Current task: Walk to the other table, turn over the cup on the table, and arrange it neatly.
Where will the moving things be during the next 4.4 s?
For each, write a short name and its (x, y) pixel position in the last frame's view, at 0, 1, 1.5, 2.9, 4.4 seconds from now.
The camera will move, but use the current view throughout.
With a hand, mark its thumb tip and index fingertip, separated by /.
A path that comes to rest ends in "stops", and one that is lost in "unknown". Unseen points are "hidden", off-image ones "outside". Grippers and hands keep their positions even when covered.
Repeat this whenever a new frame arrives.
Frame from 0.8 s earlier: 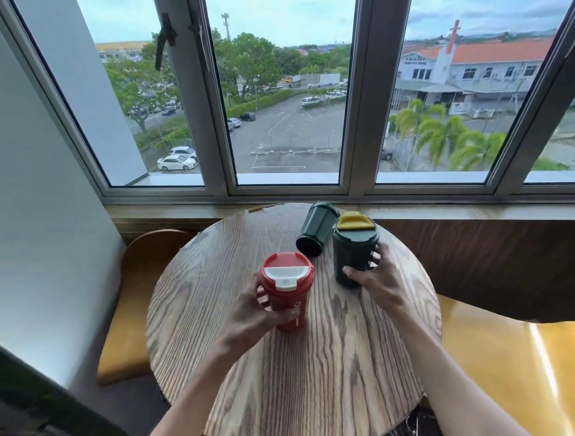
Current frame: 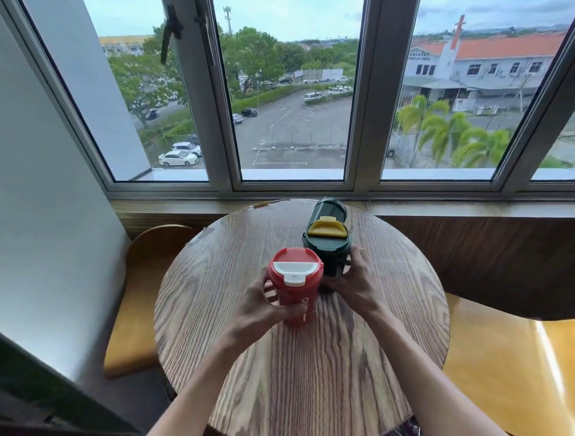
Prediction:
dark green travel cup with yellow lid flap: (327, 212) (327, 212) (327, 212) (302, 212) (271, 246)
left hand: (303, 312)/(288, 267) (303, 294)/(291, 247) (279, 234)/(276, 231) (307, 215)/(291, 191) (260, 258)/(278, 215)
right hand: (315, 278)/(336, 247) (324, 259)/(327, 218) (345, 209)/(348, 212) (324, 229)/(328, 223) (326, 228)/(328, 224)

